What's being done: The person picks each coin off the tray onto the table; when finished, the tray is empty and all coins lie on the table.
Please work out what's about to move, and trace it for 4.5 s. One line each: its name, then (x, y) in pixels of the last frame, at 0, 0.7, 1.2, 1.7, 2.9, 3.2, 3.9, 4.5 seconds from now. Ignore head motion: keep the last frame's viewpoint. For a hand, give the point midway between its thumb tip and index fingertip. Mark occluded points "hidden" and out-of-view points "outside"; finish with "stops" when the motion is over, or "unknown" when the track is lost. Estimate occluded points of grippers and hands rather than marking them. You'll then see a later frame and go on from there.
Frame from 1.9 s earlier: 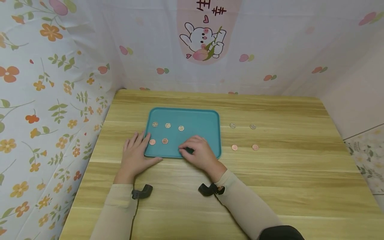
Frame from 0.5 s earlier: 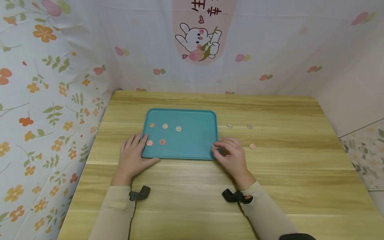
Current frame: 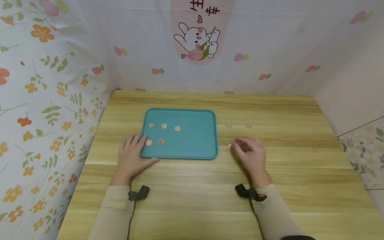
copper coin: (230, 146) (263, 145) (267, 145) (270, 143) hidden hidden (269, 146) (269, 146)
right hand: (236, 143) (269, 143) (272, 145) (273, 142) (267, 137) (249, 138) (209, 137) (181, 136)

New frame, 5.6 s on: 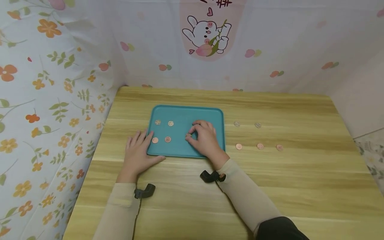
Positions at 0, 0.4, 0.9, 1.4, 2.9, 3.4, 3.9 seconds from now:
silver coin: (188, 135) (189, 132) hidden hidden hidden (270, 125) (276, 128)
right hand: (190, 136) (190, 133) (191, 132) (192, 135) (230, 131) (273, 126) (279, 128)

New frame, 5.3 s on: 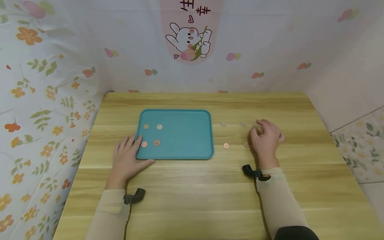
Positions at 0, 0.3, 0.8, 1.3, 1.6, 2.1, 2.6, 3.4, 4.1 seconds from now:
right hand: (257, 124) (240, 125) (200, 137) (182, 142) (174, 144) (158, 145) (157, 143) (158, 145) (157, 151)

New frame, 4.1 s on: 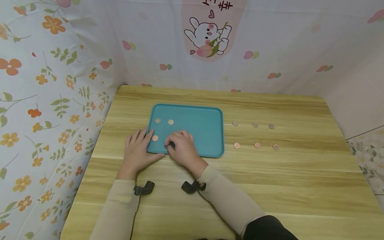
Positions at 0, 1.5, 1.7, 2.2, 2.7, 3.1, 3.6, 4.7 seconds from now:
copper coin: hidden (167, 146) (170, 147) hidden hidden hidden hidden (295, 146)
right hand: (168, 146) (167, 146) (172, 146) (190, 144) (206, 141) (229, 138) (257, 138) (299, 146)

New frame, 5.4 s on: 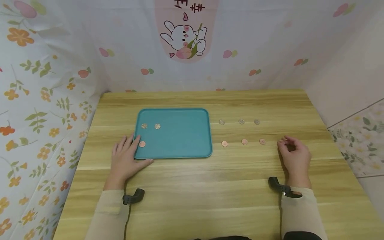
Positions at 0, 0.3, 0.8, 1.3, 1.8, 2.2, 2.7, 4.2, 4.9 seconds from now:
right hand: (286, 139) (285, 139) (285, 139) (284, 140) (280, 138) (254, 135) (219, 130) (159, 130) (155, 127)

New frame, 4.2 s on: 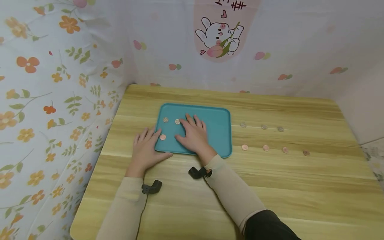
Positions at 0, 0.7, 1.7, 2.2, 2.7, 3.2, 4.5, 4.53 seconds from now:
silver coin: (177, 121) (176, 125) (175, 130) hidden hidden hidden hidden hidden
right hand: (179, 126) (177, 123) (177, 129) (176, 130) (174, 135) (192, 130) (289, 123) (290, 124)

